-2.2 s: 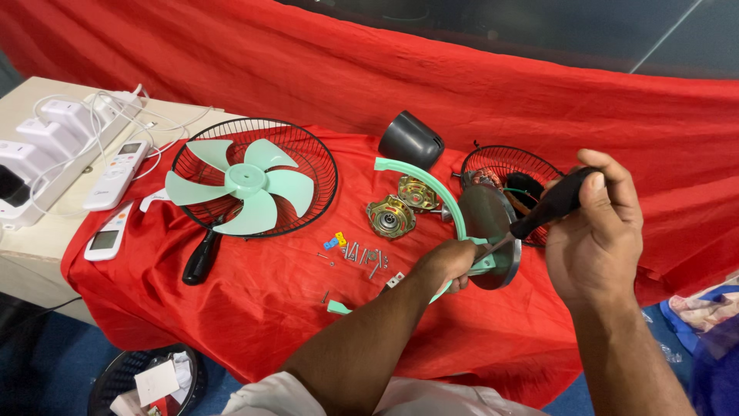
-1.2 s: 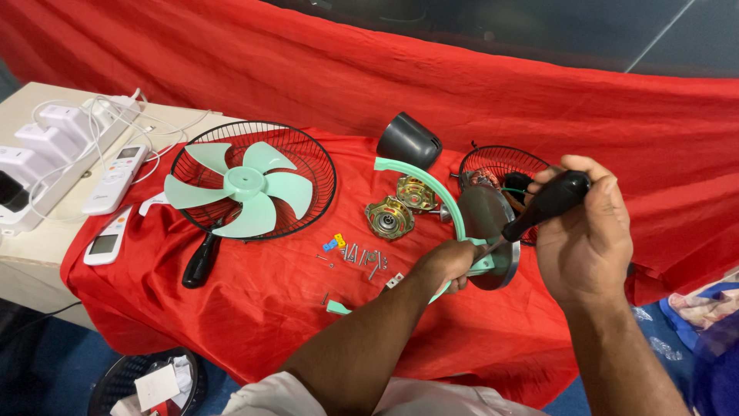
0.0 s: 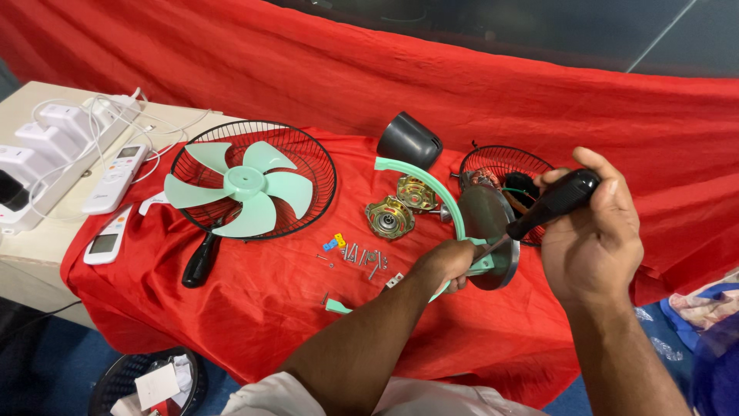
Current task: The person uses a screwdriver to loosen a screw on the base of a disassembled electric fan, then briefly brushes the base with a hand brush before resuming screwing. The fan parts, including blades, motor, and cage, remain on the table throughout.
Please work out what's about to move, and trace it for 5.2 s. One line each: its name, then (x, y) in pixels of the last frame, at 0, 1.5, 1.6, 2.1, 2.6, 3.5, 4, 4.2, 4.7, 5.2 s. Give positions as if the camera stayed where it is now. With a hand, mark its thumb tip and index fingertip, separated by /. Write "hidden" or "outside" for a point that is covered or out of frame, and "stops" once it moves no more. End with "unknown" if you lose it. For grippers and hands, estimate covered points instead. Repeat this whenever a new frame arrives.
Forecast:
black-handled screwdriver: (537, 215) (539, 219) (539, 219) (540, 219) (536, 226) (547, 228) (578, 234) (588, 232) (574, 233) (574, 235)
left hand: (476, 247)/(492, 256) (484, 248)/(475, 268) (484, 245)/(476, 268) (478, 248)/(483, 264) (481, 249)/(491, 258) (488, 249)/(482, 266) (487, 247)/(481, 265) (486, 246)/(479, 267) (496, 254)/(488, 263) (492, 250)/(485, 260)
right hand: (614, 180)/(579, 156) (587, 184)/(578, 170) (575, 186)/(577, 170) (578, 191)/(577, 162) (583, 201)/(583, 168) (584, 207)/(593, 172) (617, 205)/(640, 182) (624, 205)/(649, 183) (599, 205)/(624, 183) (593, 209)/(626, 187)

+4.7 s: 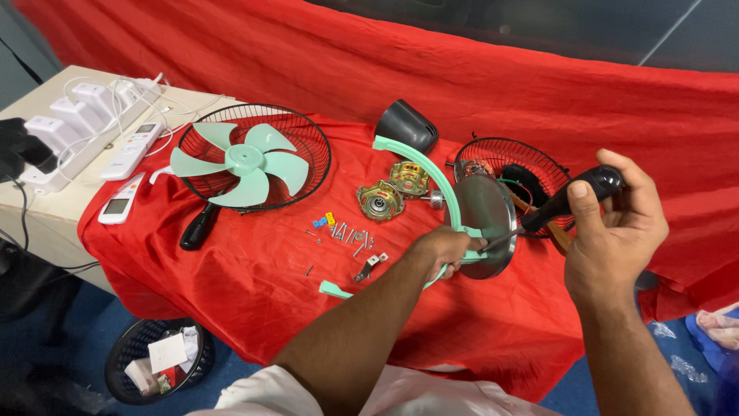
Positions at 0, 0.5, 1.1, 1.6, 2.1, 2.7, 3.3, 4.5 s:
left hand: (485, 242)/(478, 252) (482, 238)/(475, 249) (479, 238)/(472, 249) (482, 234)/(471, 250) (480, 233)/(468, 249) stops
right hand: (572, 182)/(599, 160) (567, 187)/(601, 164) (560, 186)/(596, 156) (551, 181)/(592, 151) (570, 186)/(595, 143) (563, 183)/(581, 162) (574, 171)/(583, 153) (615, 157)/(587, 171)

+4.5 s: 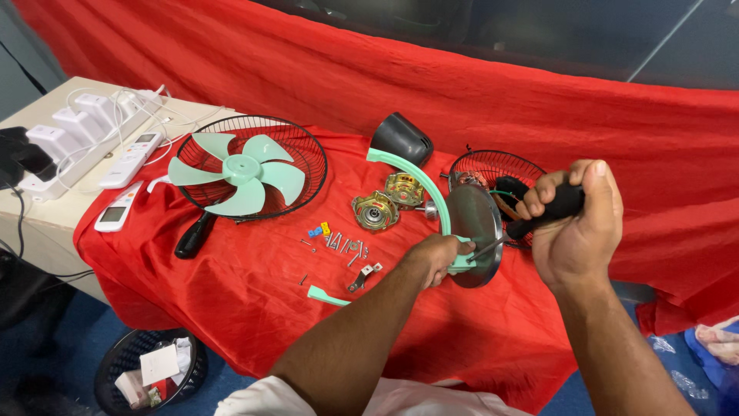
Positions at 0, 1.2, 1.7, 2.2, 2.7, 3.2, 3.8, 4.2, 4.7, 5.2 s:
right hand: (601, 170)/(576, 183) (596, 164)/(562, 167) (590, 168)/(562, 174) (592, 170)/(561, 167) (590, 179)/(568, 188) (611, 168)/(569, 157) (576, 153)/(545, 183) (608, 166)/(554, 173) (580, 167)/(555, 183) (540, 187)/(566, 155)

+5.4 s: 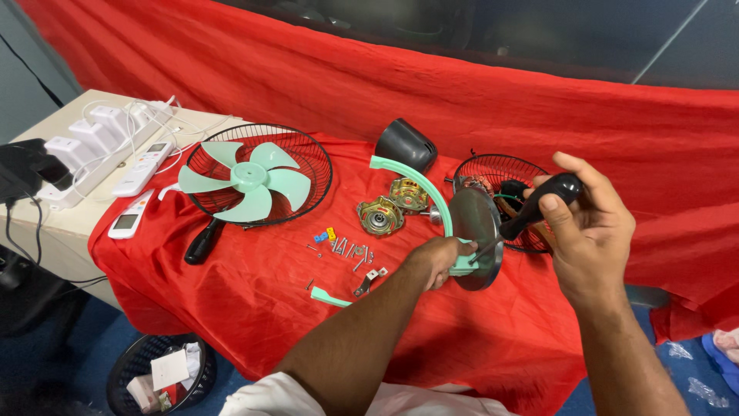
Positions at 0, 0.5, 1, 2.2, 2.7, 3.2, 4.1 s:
right hand: (543, 196)/(559, 160) (537, 187)/(555, 176) (563, 194)/(562, 163) (557, 181)/(567, 160) (585, 193)/(566, 170) (569, 185)/(573, 168) (567, 184)/(575, 160)

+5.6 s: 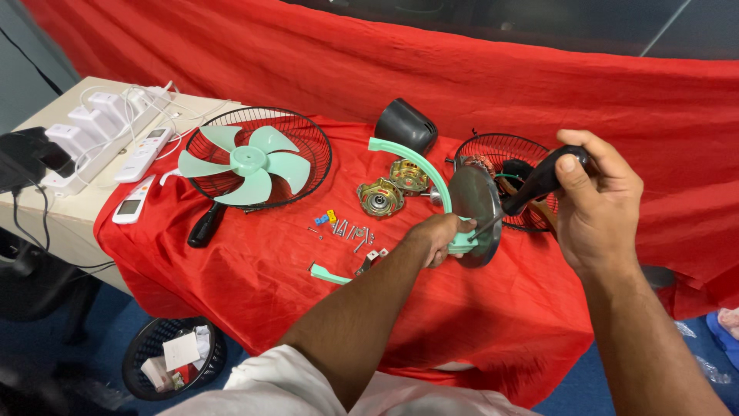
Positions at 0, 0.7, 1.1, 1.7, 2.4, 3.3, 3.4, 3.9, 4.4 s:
right hand: (562, 160)/(564, 140) (559, 156)/(569, 134) (594, 167)/(574, 139) (571, 153)/(558, 133) (561, 159)/(572, 125) (591, 143)/(563, 126) (592, 147)/(569, 132) (583, 151)/(574, 130) (573, 145)/(578, 138)

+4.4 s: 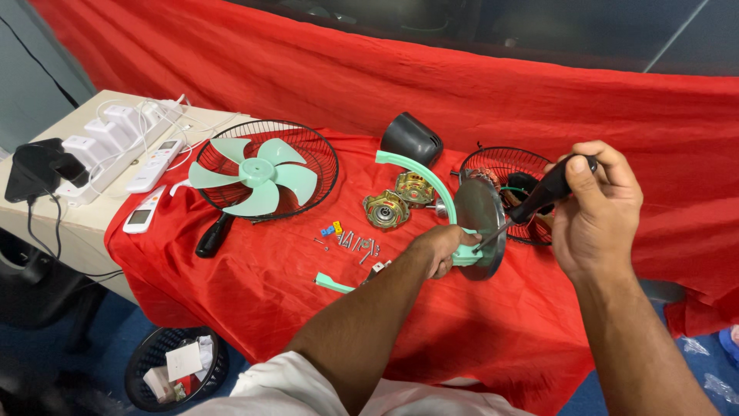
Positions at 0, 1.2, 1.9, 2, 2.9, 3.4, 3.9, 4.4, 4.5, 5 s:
black-handled screwdriver: (535, 201) (531, 202) (523, 198) (517, 194) (508, 190) (516, 189) (512, 191) (608, 224) (639, 231) (556, 266)
round fan base with mint green curved bracket: (477, 222) (478, 222) (480, 227) (481, 225) (478, 225) (484, 227) (481, 225) (477, 220) (475, 220) (456, 187)
left hand: (480, 236)/(474, 249) (477, 236)/(479, 243) (479, 241)/(482, 247) (479, 240)/(484, 245) (480, 238)/(482, 247) (487, 240)/(479, 252) (486, 238)/(476, 250) (480, 234)/(476, 247) (475, 232)/(479, 243) (460, 197)/(461, 215)
right hand: (574, 158)/(579, 151) (589, 174)/(575, 152) (569, 162)/(563, 144) (573, 158)/(557, 147) (578, 146)/(550, 147) (556, 149)/(561, 139) (590, 140)/(548, 147) (701, 195)/(671, 196) (734, 216)/(721, 210) (597, 257)/(582, 254)

